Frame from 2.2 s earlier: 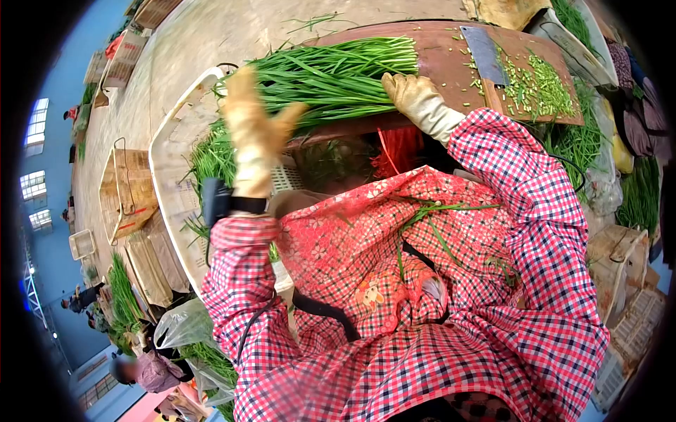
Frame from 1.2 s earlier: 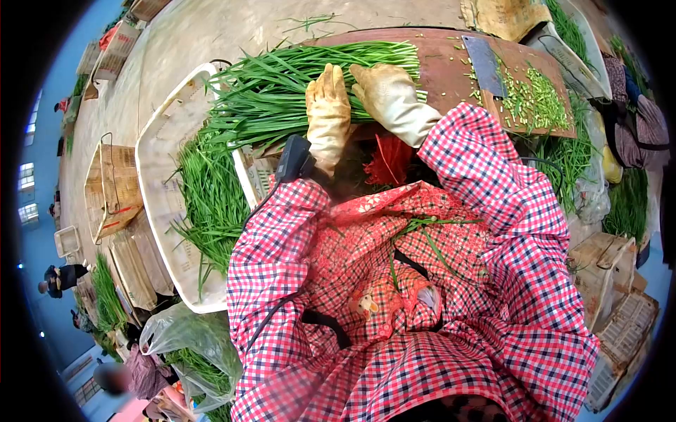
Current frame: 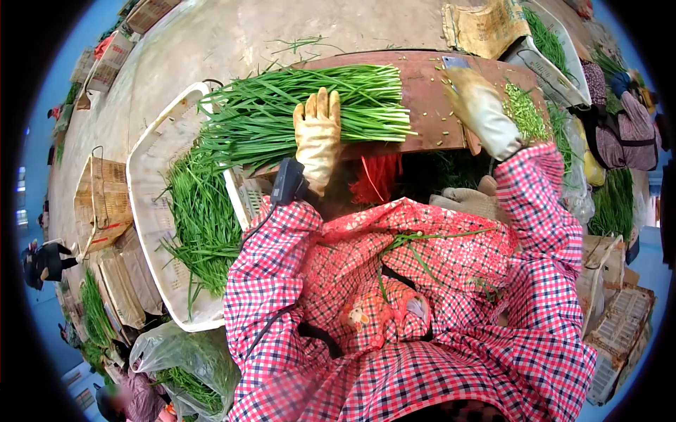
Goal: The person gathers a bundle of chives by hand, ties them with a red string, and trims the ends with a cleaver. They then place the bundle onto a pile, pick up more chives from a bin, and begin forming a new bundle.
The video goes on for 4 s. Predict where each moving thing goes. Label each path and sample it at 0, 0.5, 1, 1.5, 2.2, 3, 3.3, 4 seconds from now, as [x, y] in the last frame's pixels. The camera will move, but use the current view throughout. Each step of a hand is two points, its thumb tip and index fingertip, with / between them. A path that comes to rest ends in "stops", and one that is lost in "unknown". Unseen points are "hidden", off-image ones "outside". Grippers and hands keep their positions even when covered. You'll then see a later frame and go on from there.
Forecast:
bundle of green chives: [304, 108] [294, 113] [291, 108] [289, 103] [287, 98] [284, 100] [291, 107] [288, 105]
red string: hidden [349, 68] [342, 71] [342, 71] [343, 70] [345, 73] [356, 111] hidden
left hand: [339, 137]/[333, 91] [336, 129]/[340, 95] [338, 125]/[341, 78] [343, 129]/[340, 88] [347, 124]/[336, 85] [358, 124]/[347, 89] [357, 127]/[349, 83] [354, 135]/[339, 76]
right hand: [445, 85]/[448, 74] [353, 64]/[363, 63] [353, 95]/[356, 90] [375, 150]/[364, 138] [362, 135]/[365, 128] [346, 110]/[341, 94] [436, 86]/[440, 73] [417, 84]/[417, 69]

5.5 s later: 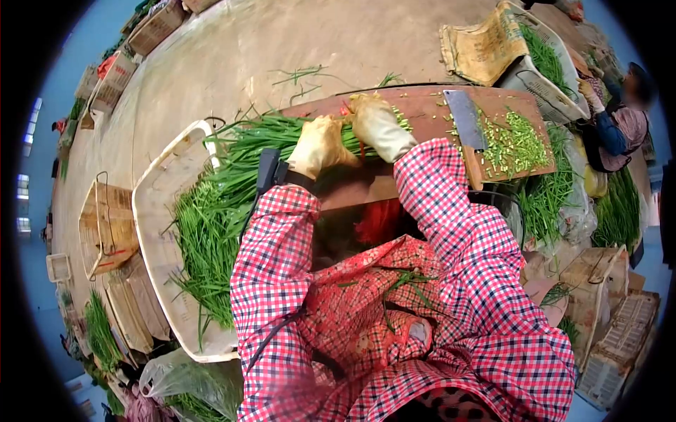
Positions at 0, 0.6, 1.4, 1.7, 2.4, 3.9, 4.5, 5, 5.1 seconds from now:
bundle of green chives: [294, 139] [296, 148] [307, 144] [305, 144] [297, 148] [303, 156] stops
red string: [359, 142] [354, 127] [350, 129] [359, 139] [371, 141] [388, 145] [381, 148] [382, 156] [379, 161]
left hand: [358, 161]/[344, 126] [340, 111]/[326, 109] [348, 116]/[339, 113] [354, 115]/[341, 112] [353, 122]/[342, 116] [351, 116]/[349, 118] [358, 114]/[353, 120] [352, 119]/[350, 117] [352, 118]/[350, 117]
right hand: [348, 118]/[356, 111] [351, 126]/[354, 118] [354, 131]/[354, 125] [349, 126]/[351, 121] [352, 127]/[364, 123] [367, 130]/[372, 122] [354, 134]/[363, 124] stops

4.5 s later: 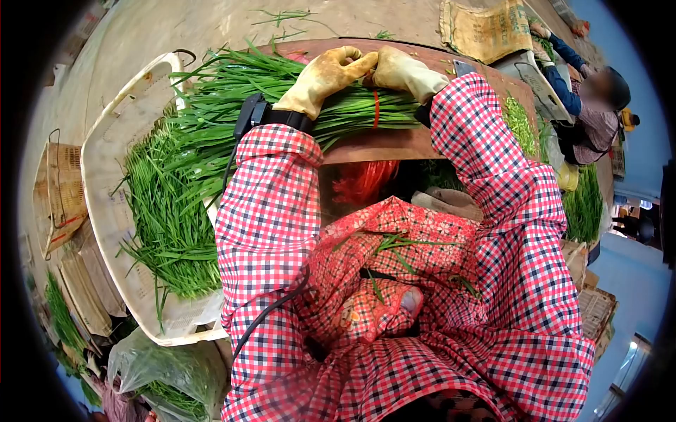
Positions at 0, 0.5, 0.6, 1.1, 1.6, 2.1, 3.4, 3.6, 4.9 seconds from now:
red string: [376, 103] [375, 113] [371, 118] [367, 71] [364, 72] [366, 73] [374, 99] stops
left hand: [374, 59]/[361, 66] [361, 65]/[356, 63] [361, 63]/[355, 62] [357, 65]/[352, 62] [351, 65]/[351, 63] [353, 65]/[353, 65] [357, 67]/[354, 61] [355, 68]/[352, 63] [359, 65]/[364, 58]
right hand: [362, 82]/[370, 73] [360, 81]/[373, 78] [364, 81]/[374, 73] [368, 73]/[373, 62] [371, 84]/[372, 76] [372, 83]/[375, 75] [358, 83]/[363, 46] [356, 88]/[366, 49] [360, 73]/[361, 70]

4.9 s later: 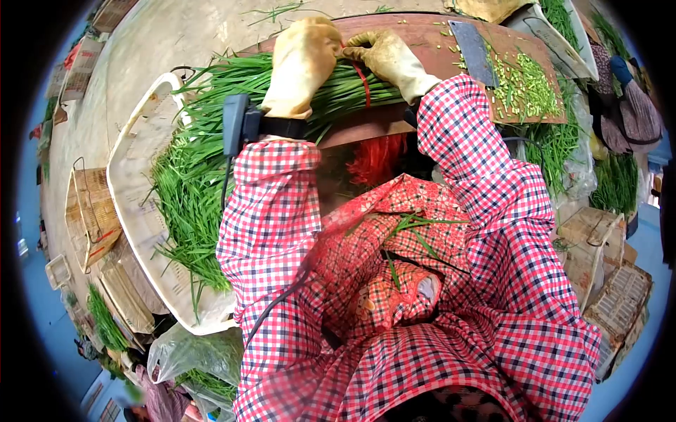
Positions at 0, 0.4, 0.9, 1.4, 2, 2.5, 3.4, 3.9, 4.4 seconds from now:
bundle of green chives: [290, 90] [284, 95] [284, 93] [283, 97] [280, 93] [280, 105] [285, 104] [291, 97] [302, 88]
red string: [363, 80] [363, 77] [359, 71] [360, 74] [365, 86] [367, 74] [362, 95] [360, 103] [389, 104]
left hand: [337, 46]/[341, 37] [372, 106]/[333, 42] [363, 105]/[339, 64] [365, 106]/[343, 65] [354, 109]/[336, 50] [343, 85]/[332, 62] [346, 108]/[333, 66] [358, 128]/[346, 55] [378, 116]/[370, 42]
right hand: [344, 53]/[347, 50] [343, 49]/[350, 45] [341, 46]/[350, 42] [342, 44]/[349, 40] [361, 73]/[362, 65] [367, 61]/[371, 61] [383, 147]/[388, 141] [474, 33]/[451, 19] [390, 49]/[377, 37]

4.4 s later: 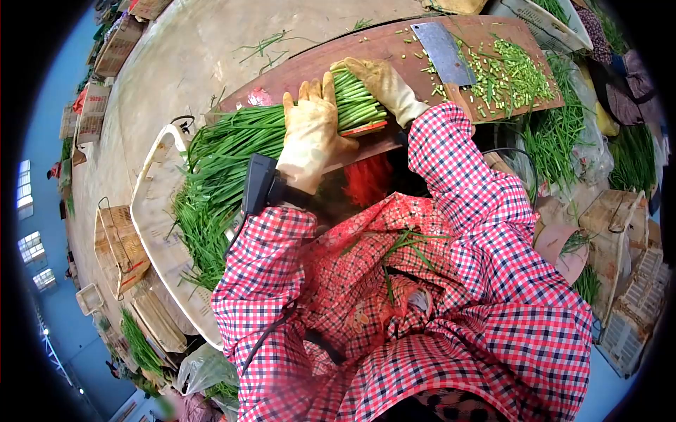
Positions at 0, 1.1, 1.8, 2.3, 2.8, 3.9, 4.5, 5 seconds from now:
bundle of green chives: [277, 129] [270, 134] [254, 141] [246, 147] [241, 163] [248, 158] [266, 144] [275, 145]
red string: [357, 129] [347, 136] [312, 133] [295, 132] [319, 133] hidden hidden hidden
single chive leaf: hidden hidden hidden hidden hidden hidden [262, 86] [315, 68]
left hand: [350, 142]/[325, 73] [336, 145]/[314, 80] [308, 152]/[288, 96] [300, 150]/[294, 107] [310, 151]/[297, 117] [353, 122]/[354, 102] [320, 112]/[318, 101] [337, 124]/[333, 98]
right hand: [353, 72]/[340, 63] [354, 61]/[341, 52] [367, 126]/[362, 102] [309, 134]/[307, 145] [317, 81]/[313, 94] [214, 153]/[211, 135] [218, 66]/[215, 55] [323, 7]/[322, 10]

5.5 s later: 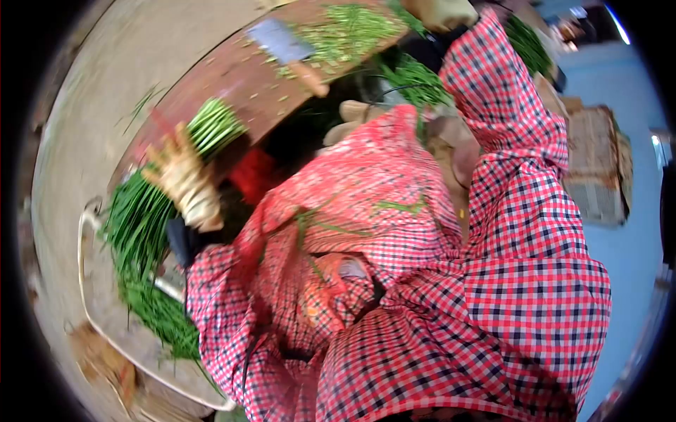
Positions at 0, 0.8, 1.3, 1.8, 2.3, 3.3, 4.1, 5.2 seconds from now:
bundle of green chives: [157, 196] [158, 211] [151, 209] [161, 204] stops
red string: hidden hidden [147, 151] [152, 145] [151, 146] [153, 138] [157, 138] [161, 142]

